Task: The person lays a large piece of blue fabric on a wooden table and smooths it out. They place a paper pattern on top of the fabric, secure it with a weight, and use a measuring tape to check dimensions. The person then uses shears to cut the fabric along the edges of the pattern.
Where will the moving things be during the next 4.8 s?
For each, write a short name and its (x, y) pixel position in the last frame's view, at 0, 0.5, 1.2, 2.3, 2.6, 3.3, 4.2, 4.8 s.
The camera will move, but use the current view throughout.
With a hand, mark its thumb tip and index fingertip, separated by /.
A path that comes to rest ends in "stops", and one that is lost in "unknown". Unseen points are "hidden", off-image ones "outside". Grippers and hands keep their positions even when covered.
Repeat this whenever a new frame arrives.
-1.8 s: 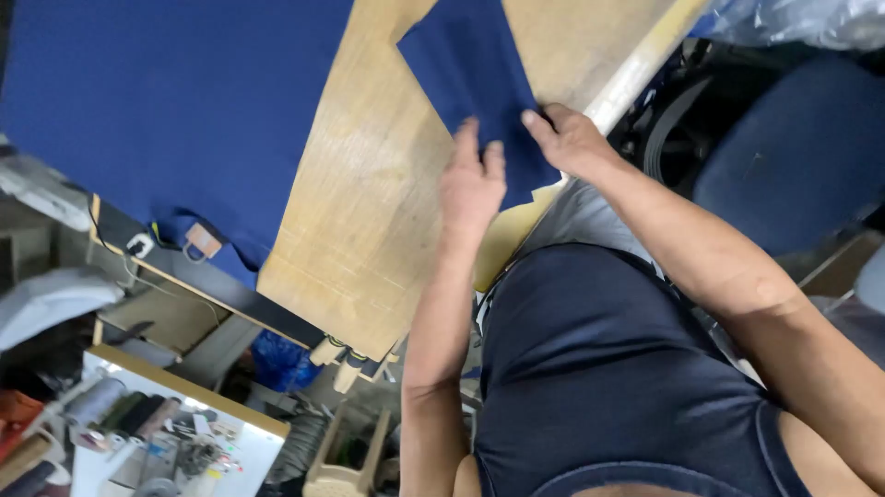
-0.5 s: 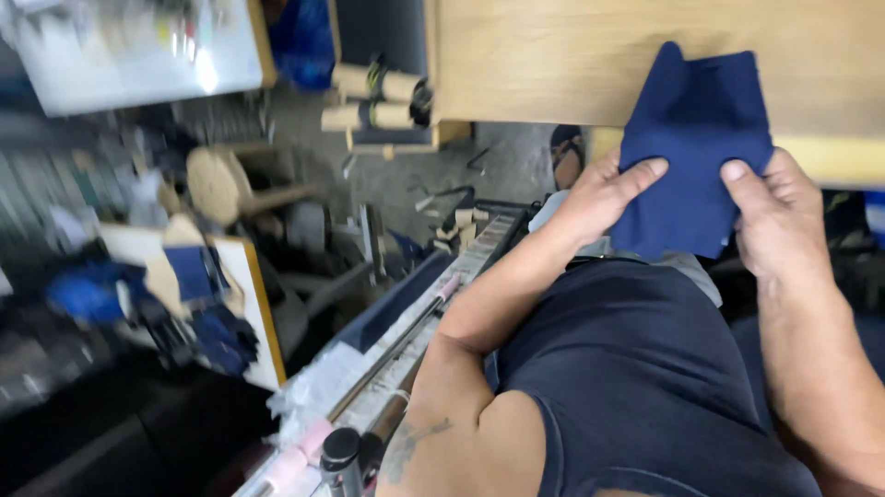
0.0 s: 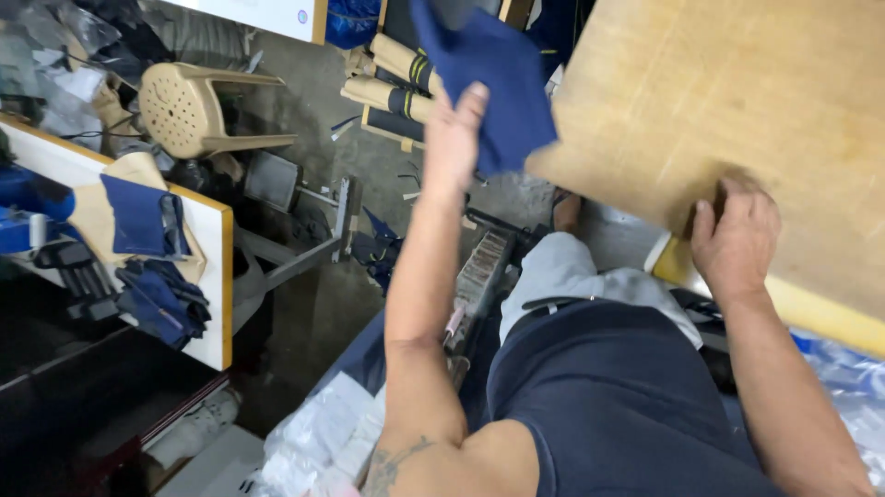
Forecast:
small folded navy fabric piece: (495, 86) (430, 22) outside outside outside outside hidden hidden
left hand: (479, 86)/(470, 67) (424, 39)/(429, 54) (463, 160)/(453, 158) outside outside outside outside outside
right hand: (705, 205)/(727, 179) (700, 185)/(729, 165) (697, 209)/(718, 175) outside outside outside outside outside

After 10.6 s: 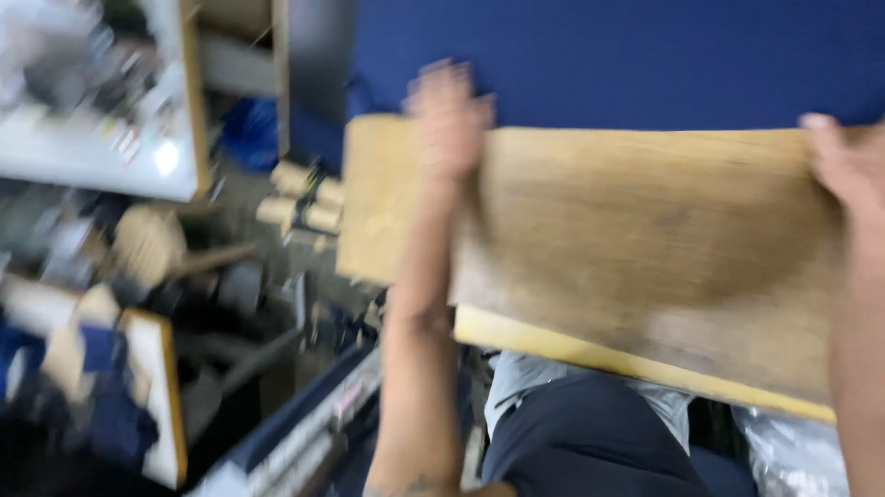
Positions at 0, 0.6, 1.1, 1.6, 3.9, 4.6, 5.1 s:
large blue fabric sheet: (622, 62) outside (620, 113) (565, 146) (490, 197) (478, 160) (485, 175)
left hand: (491, 104)/(467, 70) (459, 106)/(425, 73) (521, 191)/(480, 160) (548, 220)/(508, 188) (366, 287)/(384, 280) (405, 310)/(417, 313) (392, 305)/(398, 297)
right hand: (814, 118)/(856, 140) (813, 116)/outside unknown

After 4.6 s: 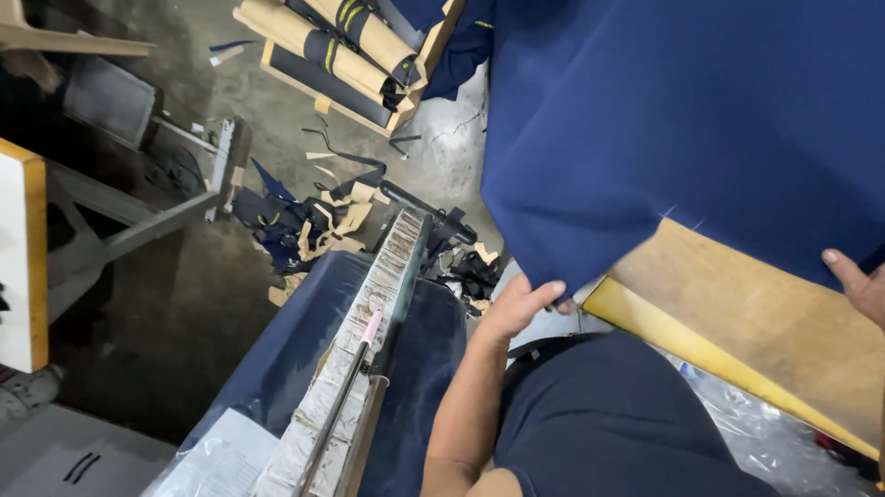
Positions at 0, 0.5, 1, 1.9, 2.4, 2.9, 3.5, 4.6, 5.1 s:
large blue fabric sheet: (678, 117) (686, 148) (649, 160) (753, 84) (792, 31) (861, 70) (855, 124) (836, 117) (836, 117)
left hand: (555, 282)/(560, 286) (532, 269)/(530, 256) (524, 281)/(517, 289) (618, 148)/(632, 81) (764, 226)/(799, 177) (882, 257)/(884, 211) outside outside outside
right hand: (829, 248)/(867, 244) (826, 251)/outside (825, 252)/outside (792, 246)/(882, 222) (785, 236)/(876, 213) outside outside outside outside

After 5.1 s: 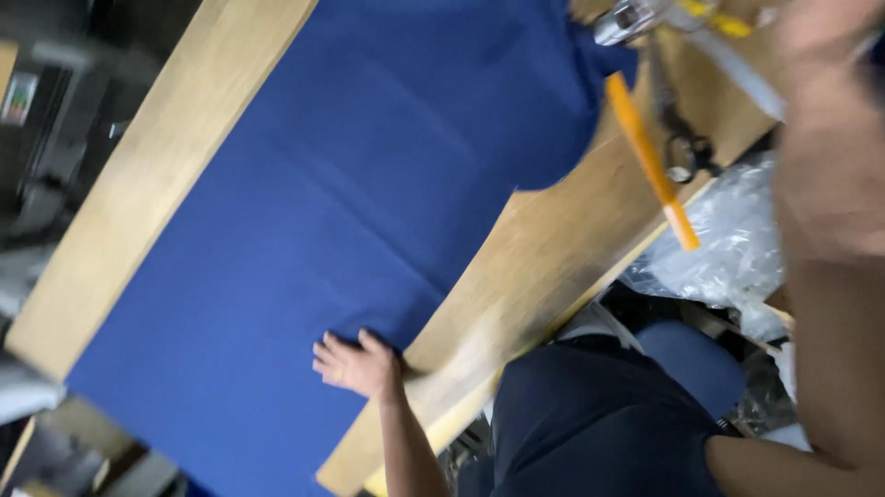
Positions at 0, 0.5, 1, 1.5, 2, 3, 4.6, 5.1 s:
beige paper pattern: (605, 105) (474, 196) (372, 268) (365, 282) (284, 380) (271, 352) (328, 275) (325, 282)
left hand: (362, 334)/(325, 336) (367, 327)/(322, 336) (349, 362)/(361, 343) (346, 368)/(356, 363) outside (335, 401)/(307, 385) (347, 358)/(310, 360) (347, 358)/(310, 362)

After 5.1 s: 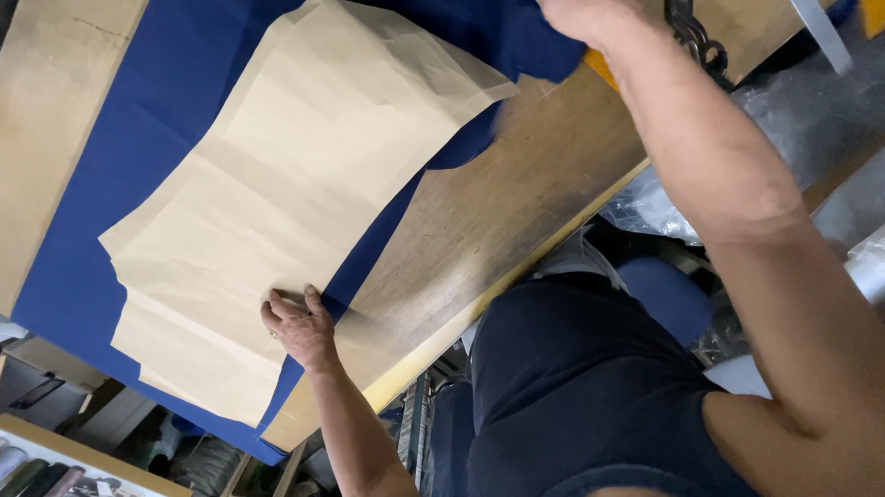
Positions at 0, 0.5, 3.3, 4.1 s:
beige paper pattern: (283, 207) (295, 197) (286, 229) (284, 167)
left hand: (312, 289)/(272, 293) (307, 291)/(268, 298) (298, 320)/(263, 336) (380, 211)/(343, 190)

